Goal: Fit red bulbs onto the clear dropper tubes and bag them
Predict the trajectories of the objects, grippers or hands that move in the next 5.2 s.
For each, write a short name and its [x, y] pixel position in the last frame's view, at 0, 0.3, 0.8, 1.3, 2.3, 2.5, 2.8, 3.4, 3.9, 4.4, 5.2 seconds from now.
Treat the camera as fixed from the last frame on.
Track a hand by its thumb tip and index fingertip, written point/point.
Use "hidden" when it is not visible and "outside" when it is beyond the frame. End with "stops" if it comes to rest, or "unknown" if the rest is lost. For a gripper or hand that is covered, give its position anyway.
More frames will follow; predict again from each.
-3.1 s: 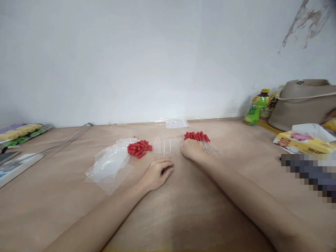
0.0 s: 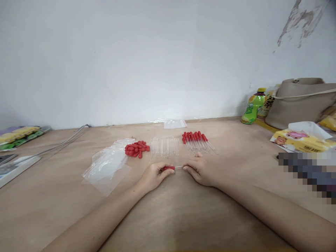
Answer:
clear dropper tube: [180, 167] [180, 166] [179, 169] [179, 169] [210, 146] [209, 147] hidden hidden hidden hidden hidden
red rubber bulb: [169, 168] [169, 167] [169, 169] [169, 170] [204, 138] [203, 137] [205, 138] [205, 138] [205, 138] hidden hidden
clear dropper tube: hidden hidden hidden hidden hidden hidden hidden [179, 150] [181, 157] [184, 155] [181, 155]
left hand: [174, 171]/[174, 169] [173, 170]/[174, 168] [173, 172]/[174, 170] [173, 172]/[175, 170] [171, 169]/[175, 165] [172, 169]/[175, 165] [172, 168]/[176, 166] [155, 156]/[157, 154] [148, 151]/[149, 150] [147, 151]/[146, 151] [167, 165]/[169, 165]
right hand: [186, 167]/[183, 170] [187, 166]/[185, 168] [185, 168]/[184, 172] [183, 167]/[188, 174] [205, 141]/[208, 144] [206, 140]/[208, 143] [189, 150]/[190, 152] [180, 155]/[178, 156] [184, 157]/[183, 159] [185, 154]/[188, 156] [190, 158]/[182, 152]

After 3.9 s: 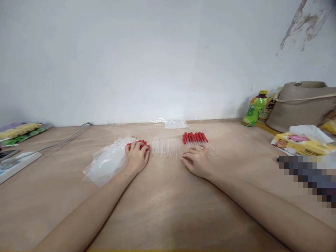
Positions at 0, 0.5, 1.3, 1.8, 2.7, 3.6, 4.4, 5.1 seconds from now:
clear dropper tube: [181, 157] [184, 155] [181, 155] [179, 161] [178, 166] [178, 166] [177, 168] [182, 146]
red rubber bulb: hidden hidden [163, 163] [167, 163] [169, 168] [167, 167] [168, 167] [180, 139]
left hand: [148, 150]/[149, 149] [147, 150]/[146, 150] [167, 165]/[168, 165] [170, 165]/[170, 163] [172, 170]/[174, 169] [171, 170]/[172, 167] [172, 169]/[173, 166] [167, 165]/[167, 167]
right hand: [184, 157]/[183, 159] [185, 154]/[188, 156] [190, 158]/[182, 152] [185, 163]/[183, 164] [184, 165]/[183, 167] [184, 166]/[183, 169] [181, 169]/[185, 174] [182, 141]/[185, 147]

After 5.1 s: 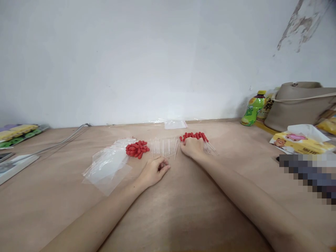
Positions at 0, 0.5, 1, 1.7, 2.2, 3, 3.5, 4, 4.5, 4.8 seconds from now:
clear dropper tube: hidden hidden hidden [185, 151] [185, 161] [182, 160] [180, 166] [179, 168] [181, 166] [180, 169]
red rubber bulb: hidden hidden hidden hidden hidden [168, 164] [171, 166] [171, 168] [170, 167] [171, 171]
left hand: [169, 166]/[168, 167] [169, 166]/[168, 167] [155, 155]/[153, 155] [146, 146]/[145, 149] [177, 171]/[174, 170] [170, 166]/[172, 165] [172, 168]/[174, 169] [174, 170]/[176, 170] [173, 169]/[175, 168] [174, 174]/[176, 171]
right hand: [182, 141]/[186, 147] [181, 143]/[184, 148] [178, 147]/[181, 150] [185, 150]/[187, 151] [190, 163]/[188, 163] [189, 163]/[185, 164] [185, 167]/[182, 170] [185, 167]/[183, 169] [187, 166]/[184, 168] [185, 169]/[185, 172]

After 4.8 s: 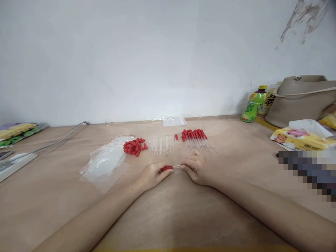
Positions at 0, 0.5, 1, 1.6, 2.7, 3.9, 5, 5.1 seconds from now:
clear dropper tube: [178, 167] [176, 167] [192, 147] [182, 142] hidden hidden hidden hidden
red rubber bulb: [167, 168] [167, 168] [185, 140] [180, 135] hidden [179, 137] stops
red rubber bulb: hidden hidden hidden hidden hidden [150, 143] [167, 161] [167, 161]
left hand: [171, 171]/[173, 168] [172, 170]/[173, 168] [167, 170]/[172, 163] [168, 170]/[174, 163] [168, 170]/[173, 164] [148, 148]/[148, 146] [169, 163]/[170, 163] [169, 163]/[170, 162]
right hand: [183, 166]/[182, 170] [179, 165]/[181, 172] [193, 147]/[196, 155] [178, 138]/[183, 141] [175, 142]/[178, 141] [189, 158]/[185, 158] [186, 162]/[185, 163] [186, 162]/[185, 164]

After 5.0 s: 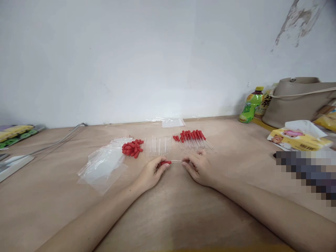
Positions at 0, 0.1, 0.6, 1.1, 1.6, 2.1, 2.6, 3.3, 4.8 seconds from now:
clear dropper tube: [177, 161] [177, 162] [178, 166] [178, 167] [178, 168] [180, 164] [186, 145] hidden hidden
red rubber bulb: [166, 162] [166, 162] [167, 166] [168, 168] [168, 169] [170, 162] [182, 138] [178, 138] [179, 137]
left hand: [168, 164]/[169, 164] [168, 164]/[169, 163] [170, 168]/[172, 167] [171, 170]/[172, 170] [171, 172]/[172, 170] [167, 167]/[168, 158] [167, 168]/[171, 164] [166, 168]/[171, 164] [142, 149]/[143, 150]
right hand: [185, 163]/[184, 164] [185, 164]/[184, 165] [184, 166]/[180, 168] [185, 165]/[182, 169] [180, 168]/[184, 174] [185, 165]/[183, 167] [185, 142]/[188, 149] [178, 142]/[184, 149] [188, 165]/[186, 164]

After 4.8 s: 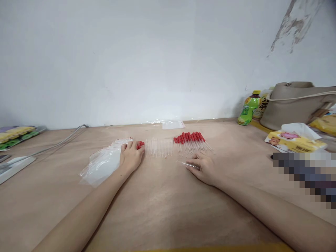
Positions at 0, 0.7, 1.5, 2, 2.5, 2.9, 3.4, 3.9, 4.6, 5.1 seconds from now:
clear dropper tube: [186, 164] [185, 162] [175, 159] [174, 163] [176, 167] [176, 166] [176, 169] [175, 170] [191, 143] [186, 143]
red rubber bulb: hidden [142, 147] [164, 162] [164, 163] [166, 168] [164, 167] [165, 171] [165, 171] [187, 134] [185, 134]
left hand: [143, 150]/[144, 151] [143, 149]/[146, 147] [167, 165]/[165, 159] [167, 165]/[168, 165] [170, 170]/[172, 171] [169, 168]/[171, 168] [170, 173]/[172, 171] [171, 173]/[172, 172] [168, 170]/[173, 164] [168, 170]/[172, 164]
right hand: [188, 166]/[186, 165] [192, 162]/[191, 165] [182, 160]/[177, 160] [180, 165]/[176, 165] [183, 167]/[178, 167] [183, 165]/[180, 167] [181, 168]/[180, 172] [179, 170]/[182, 174] [191, 141]/[193, 147] [182, 139]/[186, 143]

